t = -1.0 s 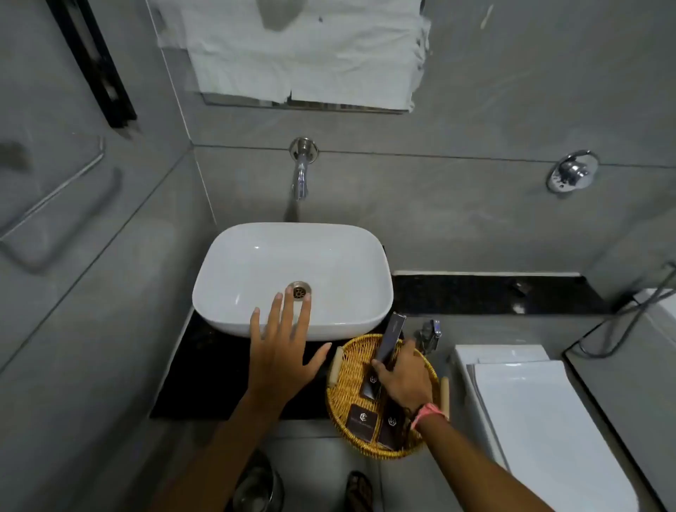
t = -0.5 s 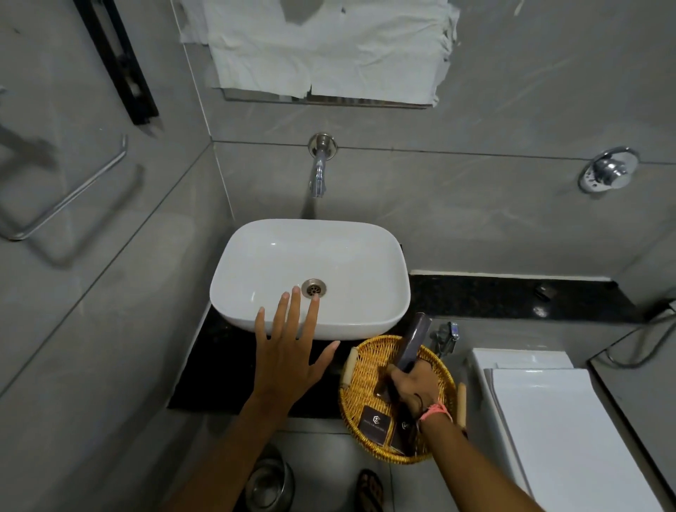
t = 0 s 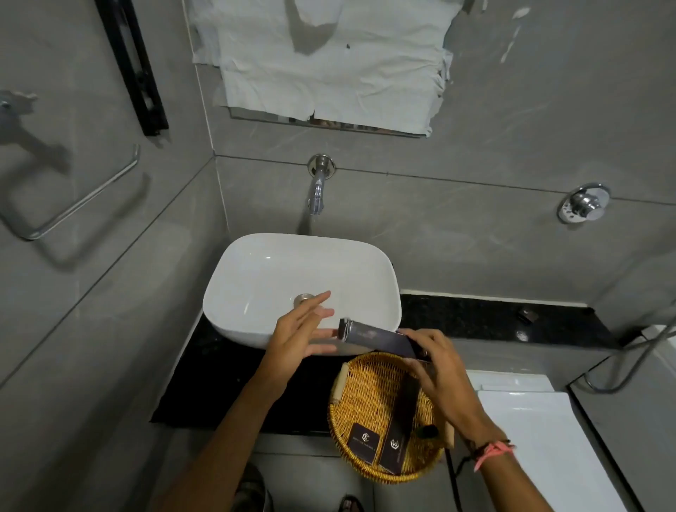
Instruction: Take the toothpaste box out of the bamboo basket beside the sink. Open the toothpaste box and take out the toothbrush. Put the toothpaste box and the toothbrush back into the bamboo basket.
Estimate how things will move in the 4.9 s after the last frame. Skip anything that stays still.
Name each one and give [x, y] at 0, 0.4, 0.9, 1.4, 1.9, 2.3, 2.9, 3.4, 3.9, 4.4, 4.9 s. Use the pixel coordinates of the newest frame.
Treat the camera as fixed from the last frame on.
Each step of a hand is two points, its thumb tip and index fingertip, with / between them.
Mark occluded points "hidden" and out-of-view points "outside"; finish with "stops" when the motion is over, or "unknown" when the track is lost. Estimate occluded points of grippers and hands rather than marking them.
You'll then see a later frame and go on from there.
long dark dental kit box: [382, 340] [361, 342] [352, 324] [333, 322] [297, 323] [231, 445] outside outside hidden hidden hidden
white toothbrush: hidden hidden hidden [282, 384] [230, 400] outside outside outside outside [310, 394] [403, 390]
small red and blue toothpaste tube: hidden hidden hidden [286, 367] [215, 417] outside outside outside outside [223, 405] [358, 382]
left hand: [319, 309]/[329, 293] [316, 354]/[320, 332] [296, 355]/[310, 343] [285, 350]/[301, 345] [213, 416]/[218, 400] outside outside outside outside [233, 413]/[225, 389] [356, 392]/[352, 384]
right hand: [407, 360]/[402, 332] [396, 347]/[381, 317] [389, 317]/[368, 285] [374, 307]/[346, 280] [335, 322]/[311, 293] [270, 493]/[250, 456] outside outside/[249, 506] outside [321, 418]/[310, 419] [395, 397]/[393, 397]

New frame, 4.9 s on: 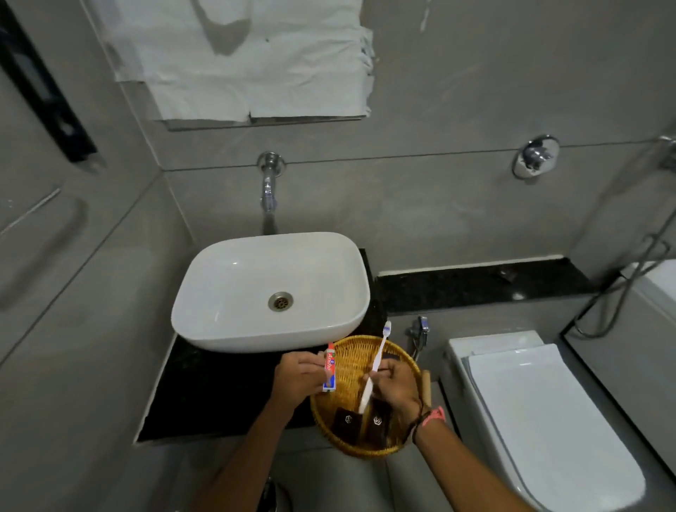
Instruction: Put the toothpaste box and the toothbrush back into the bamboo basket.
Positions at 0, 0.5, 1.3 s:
small red and blue toothpaste tube: [330, 367] [349, 366] [356, 360]
left hand: [328, 377]/[325, 371] [346, 361]/[344, 371] [359, 354]/[352, 358]
right hand: [368, 376]/[367, 375] [367, 362]/[368, 365] [372, 363]/[374, 362]

